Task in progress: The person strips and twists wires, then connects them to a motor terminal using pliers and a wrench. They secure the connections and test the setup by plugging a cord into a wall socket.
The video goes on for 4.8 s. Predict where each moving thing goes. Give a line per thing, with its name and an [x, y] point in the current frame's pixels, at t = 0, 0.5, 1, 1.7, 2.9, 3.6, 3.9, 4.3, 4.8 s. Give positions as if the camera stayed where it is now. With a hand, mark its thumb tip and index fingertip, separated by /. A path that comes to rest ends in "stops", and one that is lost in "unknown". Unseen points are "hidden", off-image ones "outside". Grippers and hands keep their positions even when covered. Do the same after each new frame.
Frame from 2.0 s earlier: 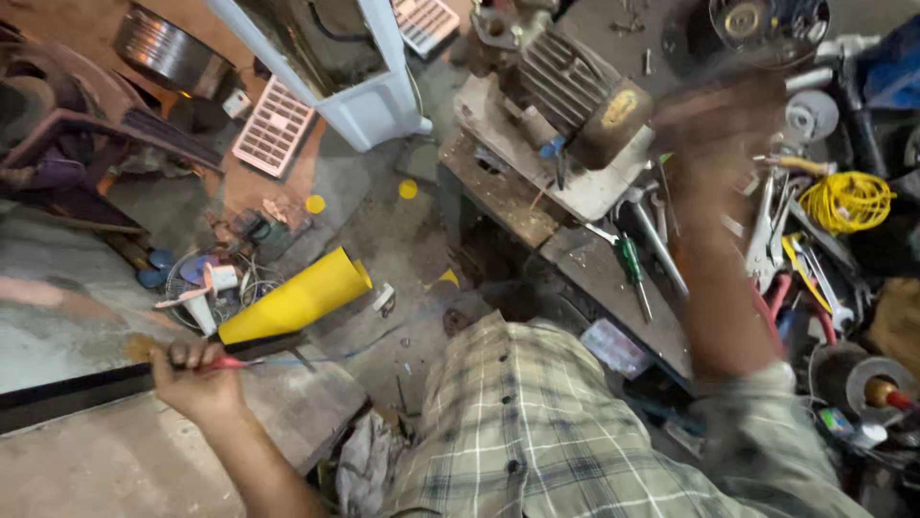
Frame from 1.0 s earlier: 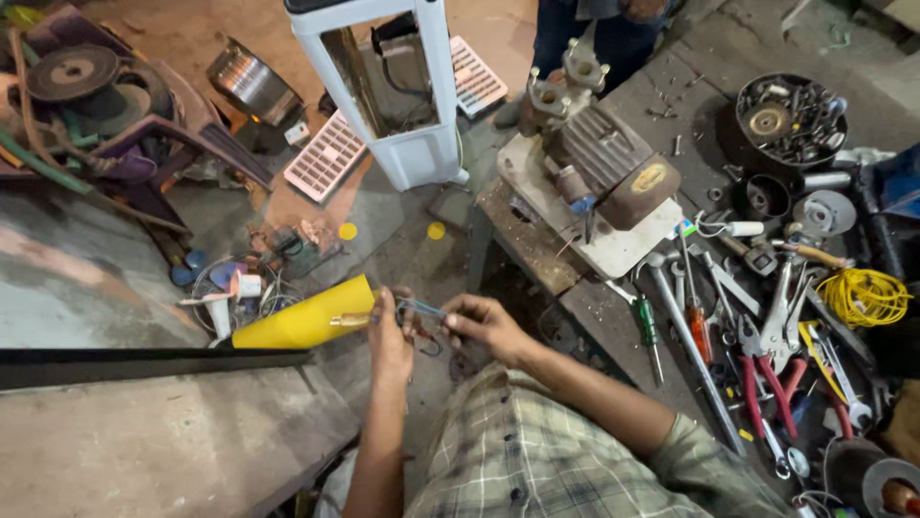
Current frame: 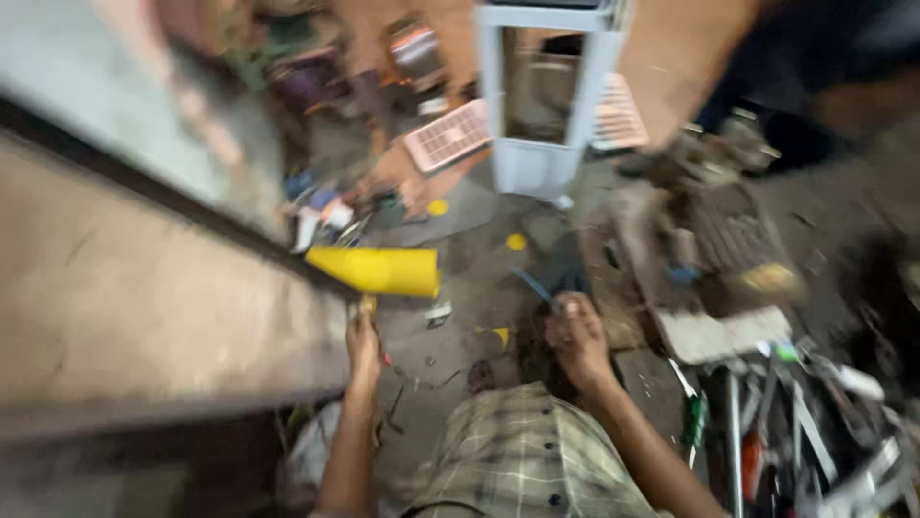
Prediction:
blue test cord with taped plug: [424, 383] [408, 330] [363, 411] [370, 362] [368, 380] [589, 287] [595, 287] [592, 293] [590, 295]
left hand: [363, 301]/[375, 315] [38, 272]/[43, 240] outside outside [510, 309]/[514, 309] [576, 274]/[583, 271] [584, 275]/[591, 274] [581, 280]/[587, 278] [580, 284]/[586, 283]
right hand: [571, 304]/[560, 306] [567, 259]/[557, 261] [566, 275]/[556, 277] [573, 273]/[561, 273] [571, 333]/[560, 329] [620, 381]/[628, 381] [612, 375]/[618, 375] [612, 382]/[615, 386] [616, 386]/[619, 390]

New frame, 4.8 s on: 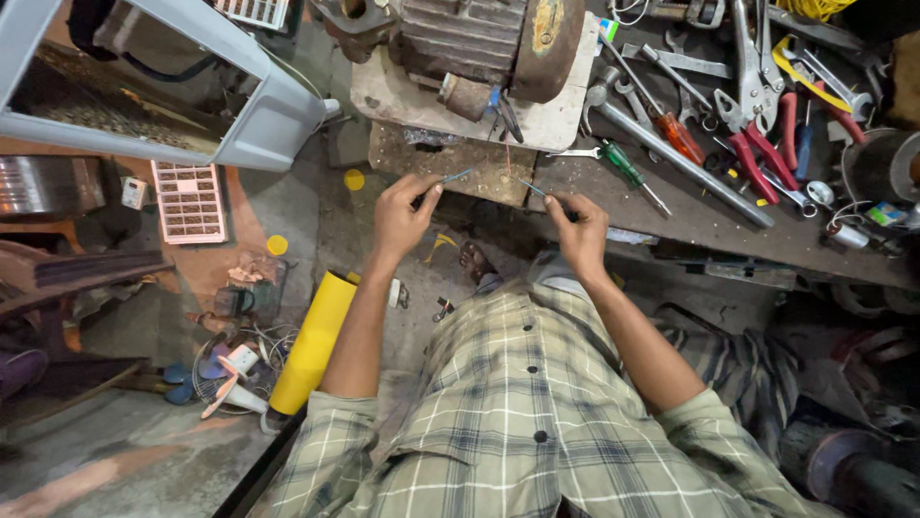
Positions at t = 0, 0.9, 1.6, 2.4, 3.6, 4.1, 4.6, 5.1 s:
blue test cord with taped plug: [453, 177] [453, 177] [455, 178] [279, 489] [385, 417] [402, 415] [470, 243] [438, 234]
left hand: [438, 187]/[439, 177] [437, 189]/[438, 179] [440, 188]/[440, 178] outside outside [259, 425]/[258, 417] [439, 250]/[442, 238] [377, 191]/[391, 184]
right hand: [549, 200]/[553, 197] [551, 212]/[553, 208] [547, 200]/[551, 198] [499, 170]/[495, 169] [483, 183]/[480, 187] [481, 184]/[473, 184] [444, 238]/[440, 229] [490, 259]/[477, 247]

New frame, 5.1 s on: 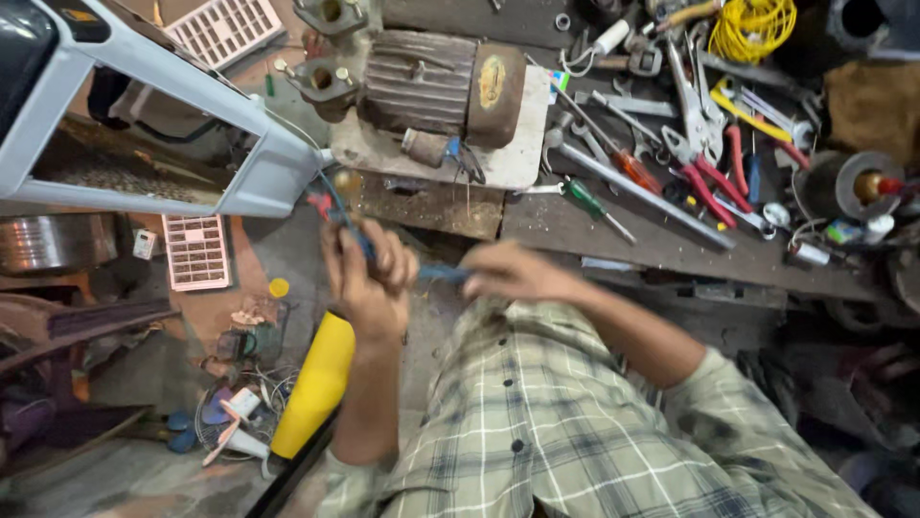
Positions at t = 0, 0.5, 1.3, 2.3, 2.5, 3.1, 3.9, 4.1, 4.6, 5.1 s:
blue test cord with taped plug: [417, 270] [531, 228] [739, 151] stops
grey cylindrical capacitor: [427, 147] [427, 147] [427, 147] [438, 156] [439, 153] [467, 155] [544, 196] [525, 195] [529, 212] [533, 203]
rusty metal capacitor clamp: [424, 147] [424, 147] hidden [431, 157] [435, 153] [454, 152] [434, 131] [435, 133] [463, 148] [461, 154]
left hand: [350, 235]/[364, 228] [437, 191]/[418, 145] [425, 209]/[420, 168] [447, 193]/[412, 157] [452, 181]/[418, 146] [465, 167]/[439, 145] [429, 146]/[429, 142] [429, 140]/[434, 143] [489, 174]/[477, 168] [486, 180]/[473, 172]
right hand: [466, 292]/[455, 282] [840, 41]/outside [533, 232]/[525, 217] [464, 185]/[467, 167] [466, 182]/[470, 148] [491, 173]/[497, 141] [525, 214]/[541, 186] [512, 215]/[526, 190] [513, 228]/[524, 201] [513, 207]/[526, 189]

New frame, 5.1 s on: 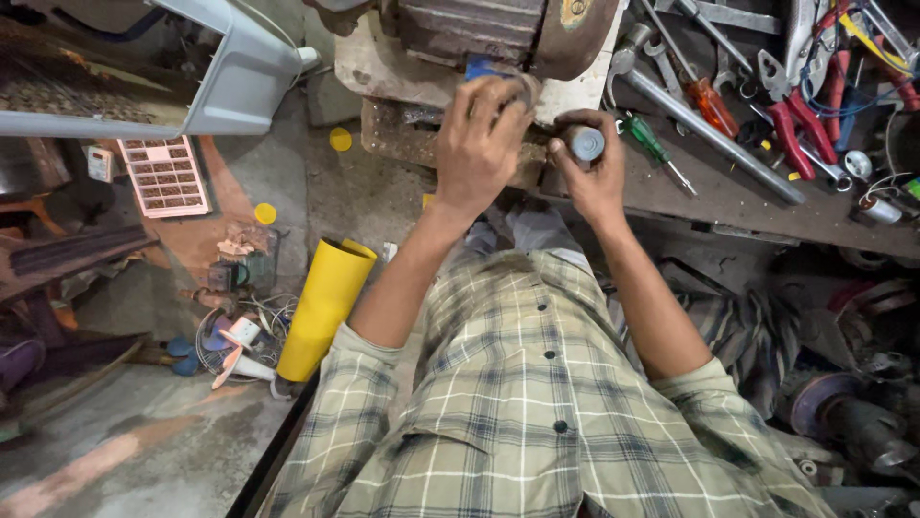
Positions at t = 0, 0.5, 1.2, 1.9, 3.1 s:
grey cylindrical capacitor: [584, 144] [623, 94] stops
left hand: [531, 114]/[517, 104] [510, 115]/[481, 89] [532, 128]/[490, 82] [532, 128]/[505, 108] [490, 101]/[492, 74]
right hand: [551, 143]/[568, 121] [588, 99]/[630, 75] [528, 96]/[511, 109] [511, 114]/[493, 108] [545, 105]/[537, 132]

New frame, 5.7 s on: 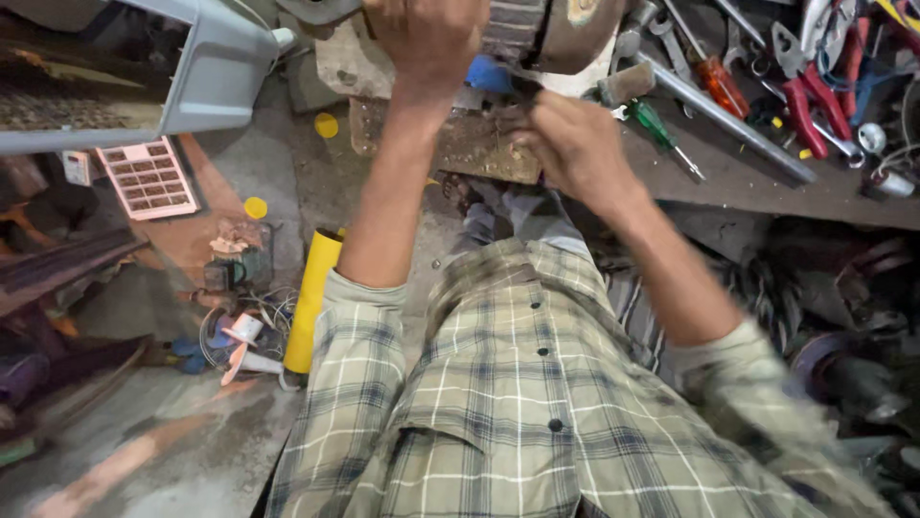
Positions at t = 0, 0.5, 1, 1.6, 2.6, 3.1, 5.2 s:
rusty metal capacitor clamp: [520, 98] [496, 82] [491, 87] [484, 86] [490, 84] [501, 113] [488, 84]
right hand: [515, 137]/[533, 131] [482, 145]/[486, 119] [473, 142]/[478, 131] [465, 158]/[469, 127] [485, 142]/[478, 114] [523, 120]/[500, 124] unknown

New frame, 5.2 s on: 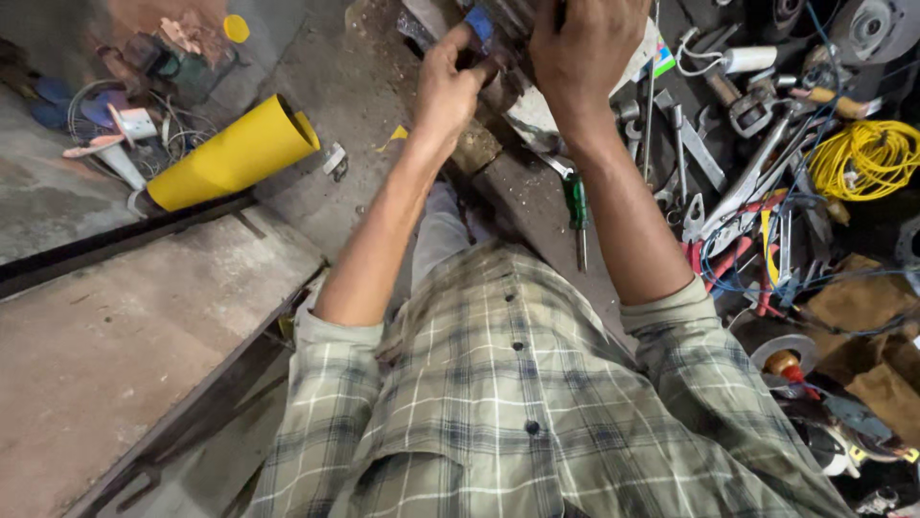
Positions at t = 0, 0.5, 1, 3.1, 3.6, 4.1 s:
rusty metal capacitor clamp: [496, 75] [494, 73] [413, 17] hidden hidden hidden
left hand: [500, 63]/[495, 27] [485, 75]/[476, 36] [408, 20]/[422, 2] [583, 208]/[592, 181] [523, 251]/[523, 243] [644, 273]/[660, 249]

